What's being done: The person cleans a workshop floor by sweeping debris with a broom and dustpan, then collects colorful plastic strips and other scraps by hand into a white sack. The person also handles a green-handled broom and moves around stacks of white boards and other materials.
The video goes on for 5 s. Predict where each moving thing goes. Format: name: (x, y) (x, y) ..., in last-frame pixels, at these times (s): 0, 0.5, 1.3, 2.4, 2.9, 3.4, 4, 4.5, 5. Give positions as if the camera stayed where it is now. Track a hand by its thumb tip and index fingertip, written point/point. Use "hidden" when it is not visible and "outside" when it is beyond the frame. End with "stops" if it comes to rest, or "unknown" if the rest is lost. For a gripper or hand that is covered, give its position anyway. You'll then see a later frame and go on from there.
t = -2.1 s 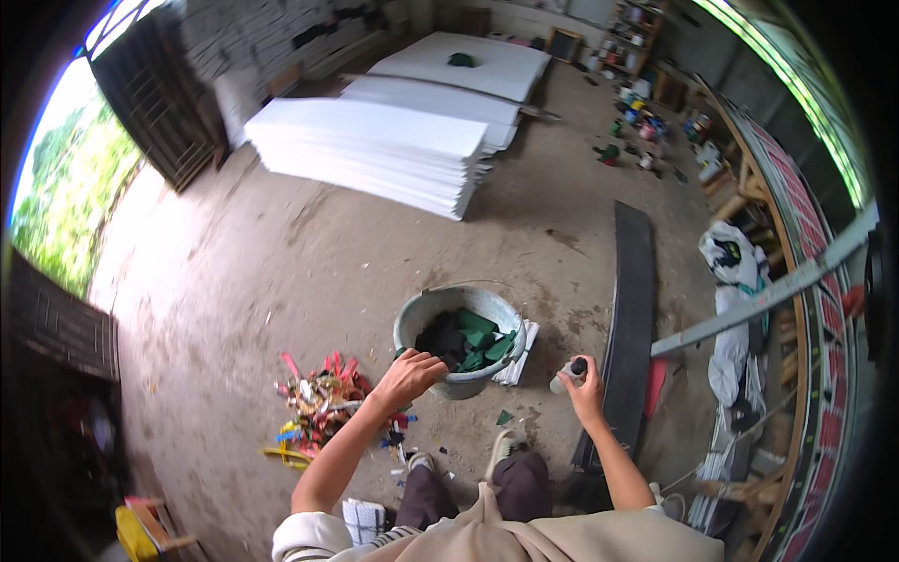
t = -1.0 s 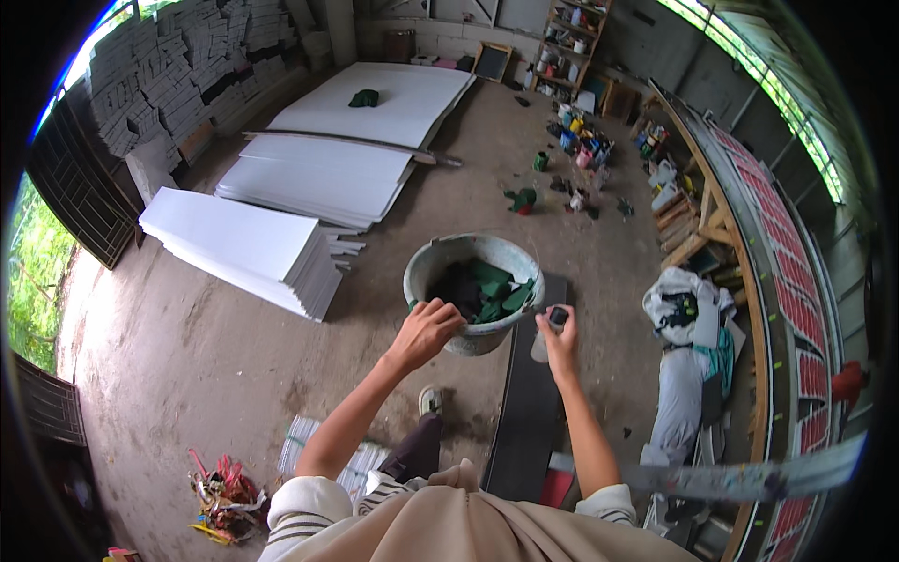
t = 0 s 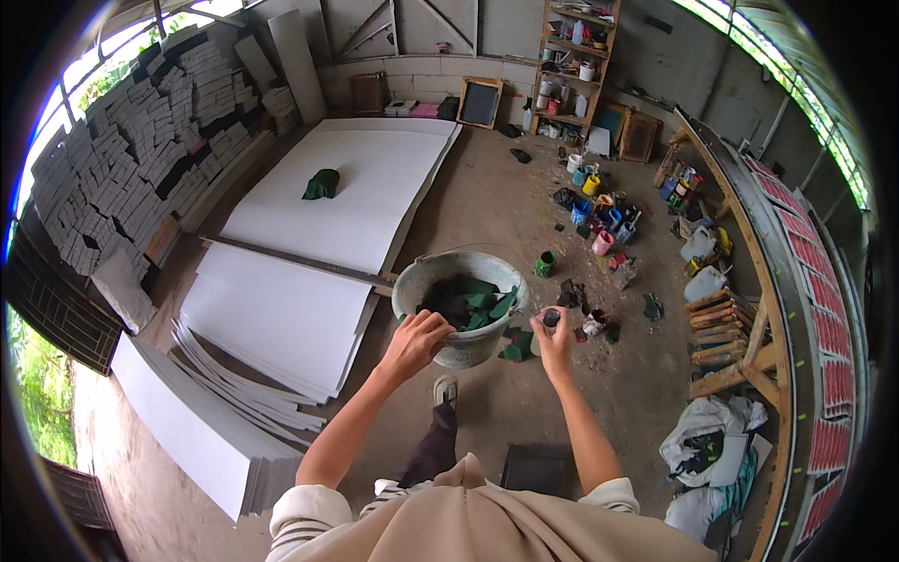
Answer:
gray bucket with green rags: (459, 305) (499, 202) (563, 191) (574, 228) stops
small clear bottle with black cap: (546, 327) (565, 198) (601, 177) (593, 198) (574, 84) (549, 46) (569, 37) (566, 36) (565, 28)
left hand: (444, 346)/(453, 331) (492, 194)/(502, 183) (556, 172)/(562, 168) (569, 201)/(574, 200) (567, 99)/(569, 93) (548, 55)/(546, 51) (560, 43)/(559, 39) (563, 42)/(561, 39) (544, 40)/(542, 37)
right hand: (535, 319)/(545, 314) (558, 205)/(565, 204) (596, 187)/(604, 188) (586, 206)/(593, 205) (571, 95)/(576, 91) (549, 55)/(553, 51) (569, 41)/(573, 39) (566, 43)/(569, 38) (556, 39)/(555, 38)

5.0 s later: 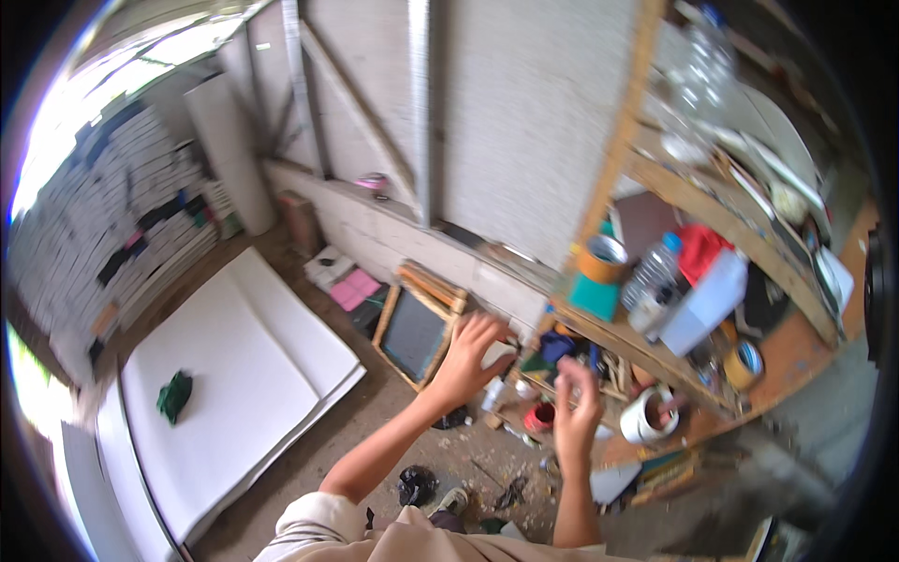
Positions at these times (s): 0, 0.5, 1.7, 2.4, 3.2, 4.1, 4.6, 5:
left hand: (509, 357)/(512, 335) outside outside unknown
right hand: (563, 379)/(568, 365) (266, 534)/(268, 532) outside outside unknown

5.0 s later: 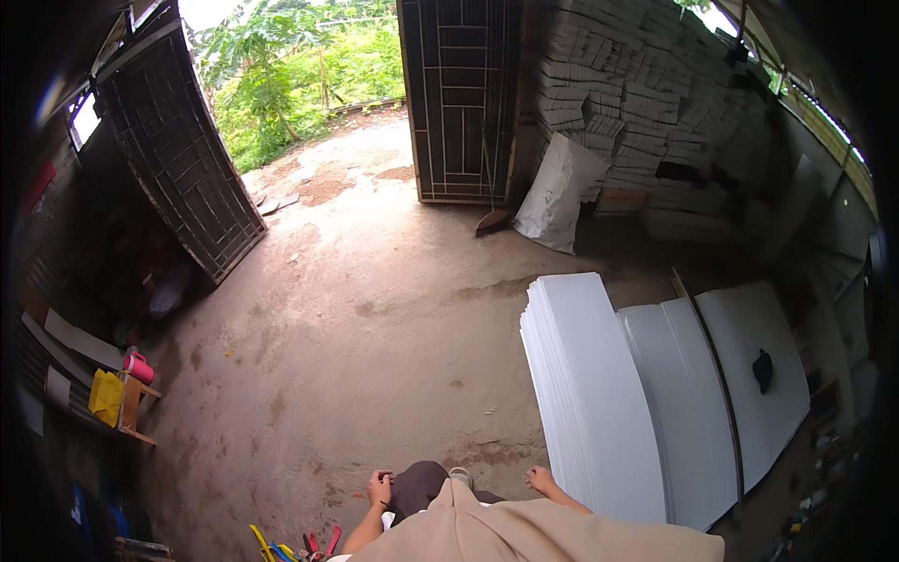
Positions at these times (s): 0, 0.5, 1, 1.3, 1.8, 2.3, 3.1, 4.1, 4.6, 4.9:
white woven sack: (559, 192) (559, 192) (559, 192) (559, 192) (559, 192) (550, 193) (553, 198) (529, 197) (533, 175) (528, 165)
left hand: (386, 475)/(388, 473) (391, 344)/(394, 344) (426, 260)/(429, 262) (445, 214)/(447, 214) (477, 163)/(479, 164) (474, 156)/(474, 157) (486, 143)/(482, 147) (481, 132)/(476, 136) (483, 137)/(480, 139) (478, 141)/(477, 139)
right hand: (525, 472)/(526, 474) (503, 390)/(504, 393) (508, 295)/(505, 299) (530, 221)/(527, 224) (552, 154)/(556, 151) (551, 156)/(551, 155) (555, 155)/(558, 154) (543, 148)/(546, 147) (529, 128)/(531, 129) (517, 116)/(519, 117)

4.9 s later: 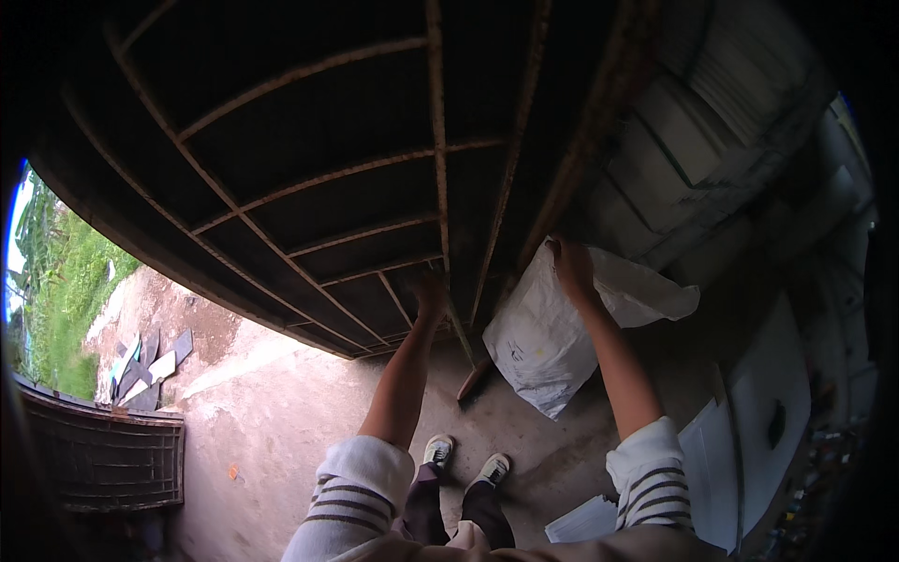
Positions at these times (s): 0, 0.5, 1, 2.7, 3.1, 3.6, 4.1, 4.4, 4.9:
white woven sack: (559, 326) (544, 318) (535, 318) (603, 530) outside outside outside outside hidden
green-handled broom: (458, 326) (452, 330) (453, 337) (544, 479) outside outside outside outside hidden
left hand: (440, 278)/(436, 270) (437, 281)/(428, 270) (442, 290)/(424, 286) (631, 525)/(628, 514) outside unknown
right hand: (550, 242)/(552, 236) (529, 220)/(529, 216) (523, 217)/(523, 212) outside unknown

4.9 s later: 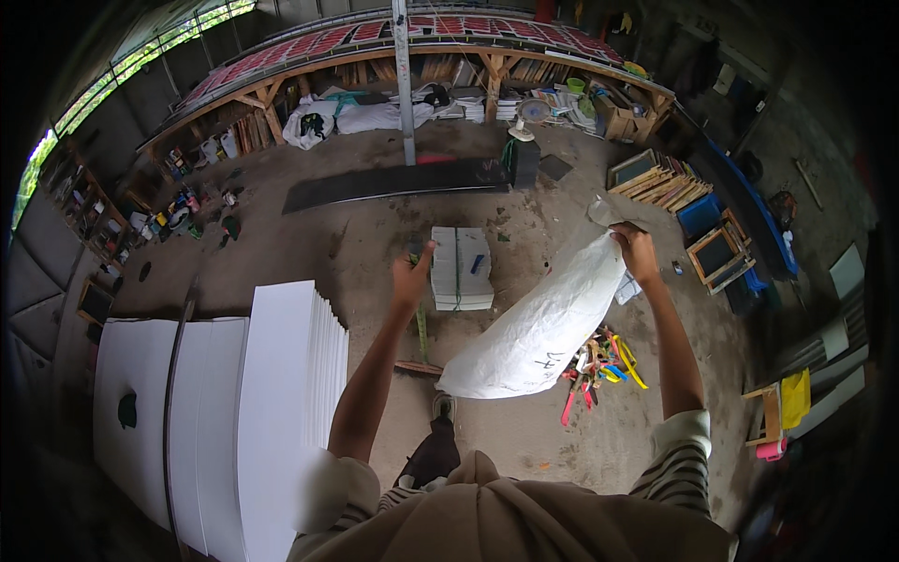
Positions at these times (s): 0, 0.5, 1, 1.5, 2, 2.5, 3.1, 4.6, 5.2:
white woven sack: (545, 323) (560, 219) (530, 193) (495, 222) (515, 220) (548, 200) (555, 162) (499, 236) (499, 236)
green-handled broom: (421, 323) (419, 263) (405, 240) (390, 267) (392, 267) (403, 248) (394, 238) (382, 279) (396, 261)
left hand: (430, 246)/(422, 271) (437, 172)/(431, 188) (447, 156)/(441, 164) (442, 198)/(440, 203) (446, 196)/(444, 200) (449, 175)/(443, 182) (457, 181)/(453, 183) (419, 243)/(421, 236) (409, 220)/(411, 210)
right hand: (615, 236)/(612, 229) (593, 156)/(584, 153) (549, 168)/(544, 168) (490, 212)/(490, 208) (523, 185)/(524, 183) (589, 157)/(587, 156) (582, 138)/(573, 131) (451, 218)/(453, 212) (414, 183)/(417, 178)

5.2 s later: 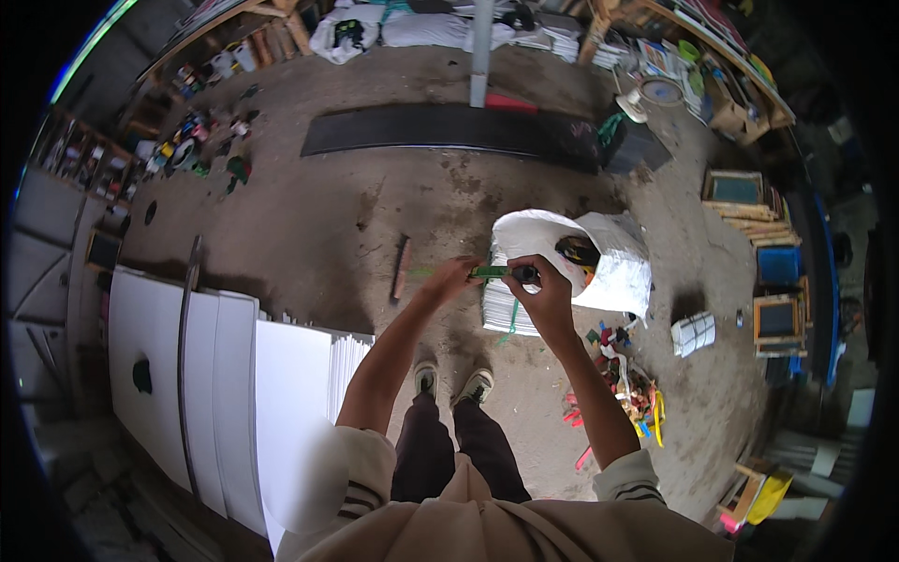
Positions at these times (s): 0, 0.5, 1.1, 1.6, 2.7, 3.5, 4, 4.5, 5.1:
green-handled broom: (447, 273) (421, 321) (364, 349) (366, 340) stops
bunch of colorful plastic strips: (625, 402) (625, 402) (625, 402) (625, 402) (625, 402) (620, 405) (647, 424) (692, 429) (655, 378)
left hand: (480, 282)/(485, 264) (351, 362)/(344, 338) (287, 412)/(266, 405) (449, 431)/(437, 408) (616, 405)/(624, 387) (616, 407)/(620, 396) (641, 433)/(645, 422) (665, 432)/(671, 422) (569, 276)/(580, 267)
right hand: (508, 279)/(515, 268) (327, 370)/(319, 356) (315, 408)/(300, 401) (540, 447)/(541, 437) (622, 449)/(620, 460) (618, 412)/(619, 420) (633, 438)/(636, 439) (685, 458)/(694, 455) (641, 413)/(662, 408)

